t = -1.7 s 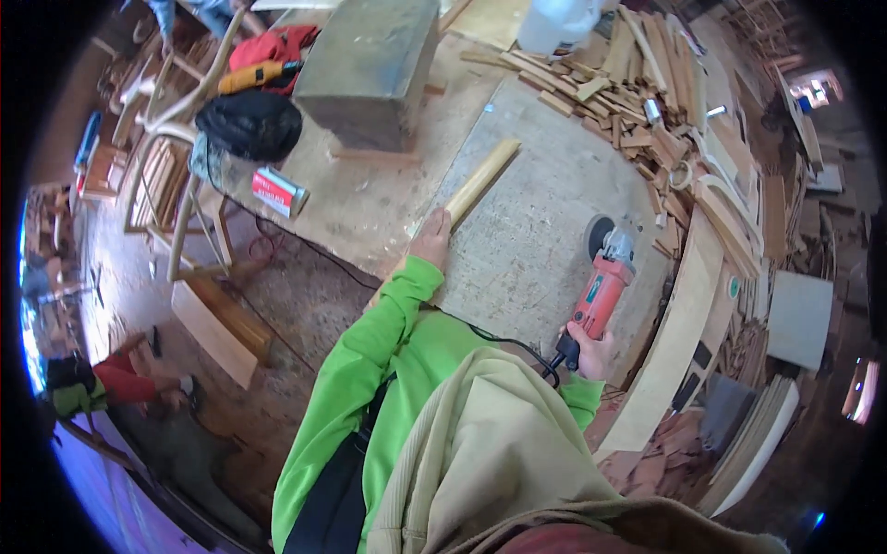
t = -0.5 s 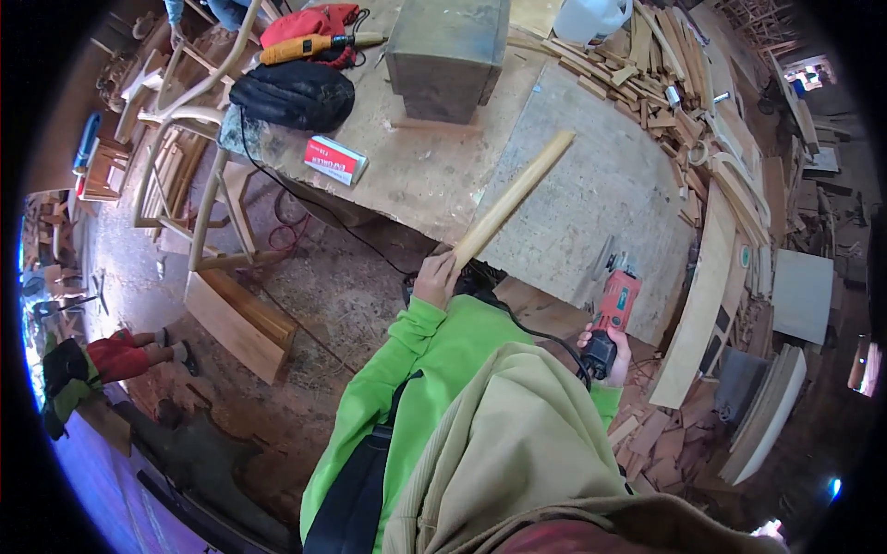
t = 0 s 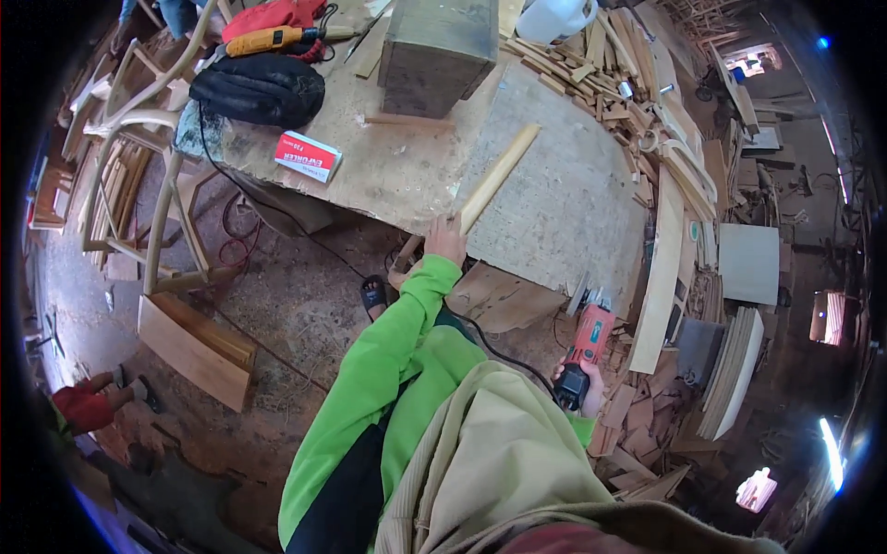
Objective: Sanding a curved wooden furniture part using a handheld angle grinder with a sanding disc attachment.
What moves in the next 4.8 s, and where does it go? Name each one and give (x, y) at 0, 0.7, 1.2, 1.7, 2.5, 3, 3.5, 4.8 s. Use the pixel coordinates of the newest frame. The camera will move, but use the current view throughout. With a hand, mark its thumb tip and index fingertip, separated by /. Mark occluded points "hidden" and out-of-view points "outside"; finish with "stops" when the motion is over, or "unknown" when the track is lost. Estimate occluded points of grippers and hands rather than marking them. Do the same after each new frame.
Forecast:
curved U-shaped wooden furniture part: (468, 216) (425, 260) (448, 297) (464, 301) (407, 321) (385, 330) (389, 314) (405, 268)
red angle grinder with sanding disc: (589, 339) (591, 343) (608, 333) (599, 318) (602, 300) (609, 311) (607, 302) (604, 252)
left hand: (462, 236)/(457, 212) (429, 267)/(416, 252) (451, 308)/(436, 295) (468, 315)/(449, 299) (382, 304)/(370, 313) (364, 305)/(361, 310) (382, 290)/(387, 297) (376, 261)/(383, 262)
right hand: (587, 359)/(567, 355) (581, 368)/(566, 366) (599, 361)/(596, 354) (591, 343)/(585, 334) (592, 325)/(588, 318) (603, 340)/(597, 327) (599, 334)/(596, 322) (597, 286)/(600, 272)

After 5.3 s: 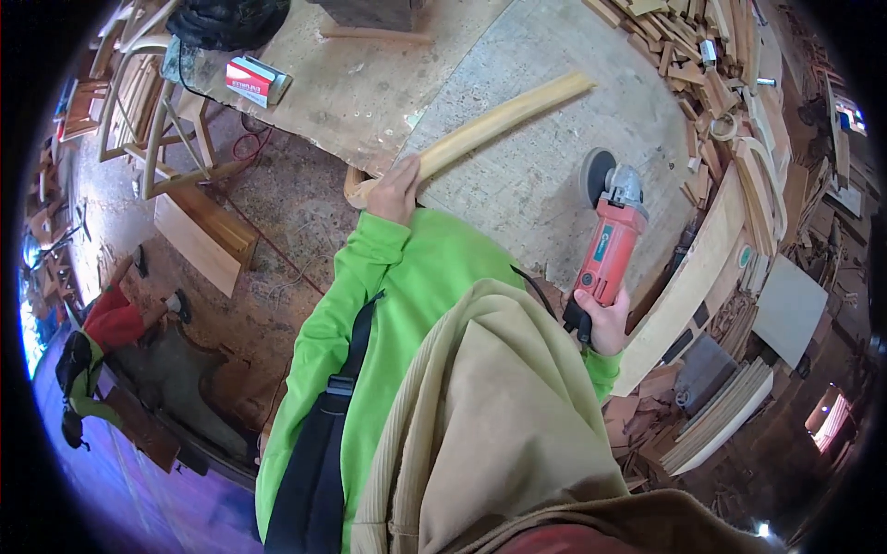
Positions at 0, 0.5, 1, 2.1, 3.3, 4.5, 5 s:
curved U-shaped wooden furniture part: (371, 191) (416, 167) (367, 199) (375, 186) (352, 225) (258, 406) (247, 471)
red angle grinder with sanding disc: (608, 251) (597, 246) (596, 251) (589, 282) (505, 270) (576, 291) (626, 342)
left hand: (422, 179)/(420, 161) (415, 175)/(414, 153) (466, 141)/(470, 123) (364, 162)/(376, 166) (364, 197)/(372, 206) (301, 365)/(296, 359) (290, 432)/(277, 417)
right hand: (578, 288)/(593, 270) (565, 291)/(581, 269) (566, 292)/(580, 273) (561, 326)/(575, 308) (509, 325)/(524, 291) (545, 344)/(568, 313) (587, 374)/(604, 356)

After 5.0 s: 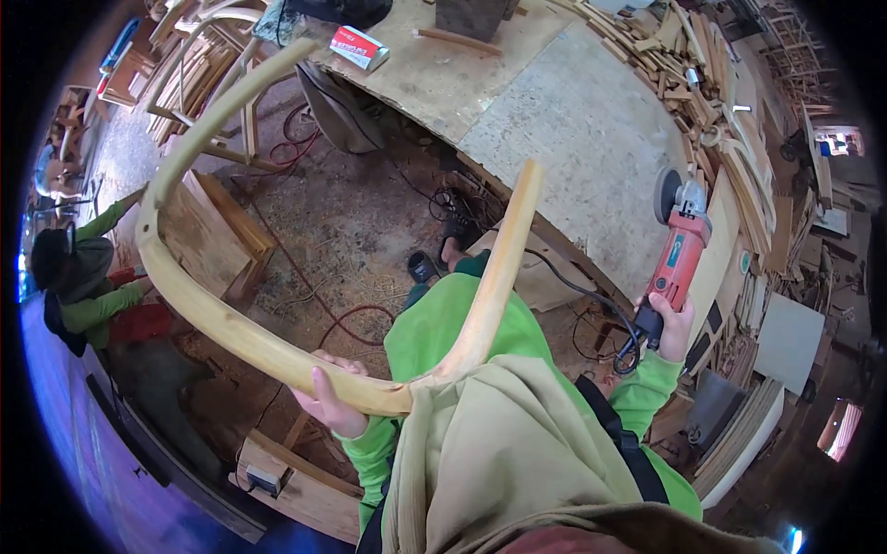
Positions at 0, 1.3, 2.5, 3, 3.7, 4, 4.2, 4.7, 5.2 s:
curved U-shaped wooden furniture part: (261, 349) (402, 136) (420, 118) (420, 118) (420, 118) (420, 118) (420, 118) (405, 121) (407, 123)
red angle grinder with sanding disc: (679, 256) (594, 225) (547, 232) (540, 245) (552, 236) (550, 227) (587, 203) (567, 214) (554, 220)
left hand: (317, 366)/(301, 351) (411, 154)/(407, 162) (557, 275)/(557, 265) (560, 280)/(557, 267) (559, 279)/(558, 269) (563, 264)/(561, 256) (561, 242)/(556, 238) (423, 181)/(413, 184) (423, 180)/(417, 178)
right hand: (653, 294)/(662, 283) (587, 274)/(596, 251) (553, 270)/(568, 233) (553, 277)/(567, 240) (559, 274)/(573, 237) (564, 264)/(573, 227) (580, 243)/(594, 215) (573, 254)/(583, 223) (571, 255)/(578, 224)

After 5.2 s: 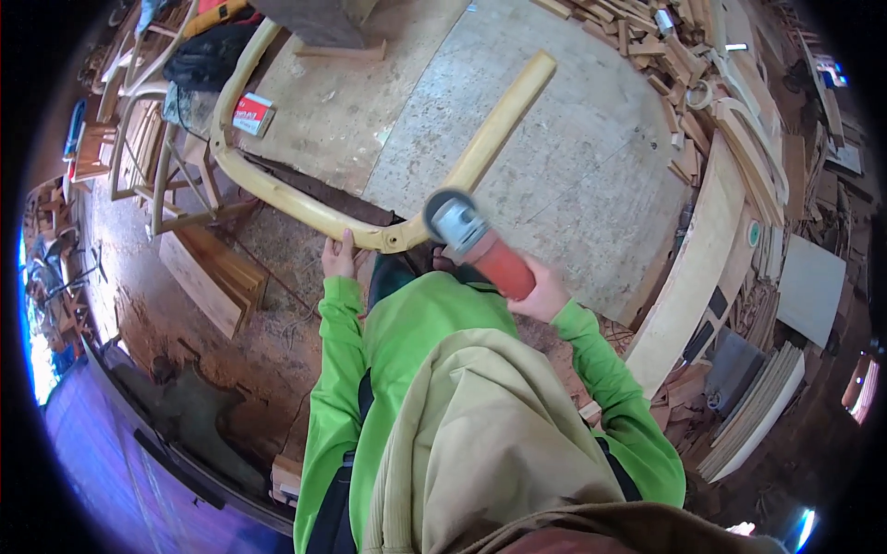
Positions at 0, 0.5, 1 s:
red angle grinder with sanding disc: (486, 252) (549, 154) (491, 192)
right hand: (511, 291)/(517, 250) (547, 208)/(558, 181) (483, 246)/(500, 216)

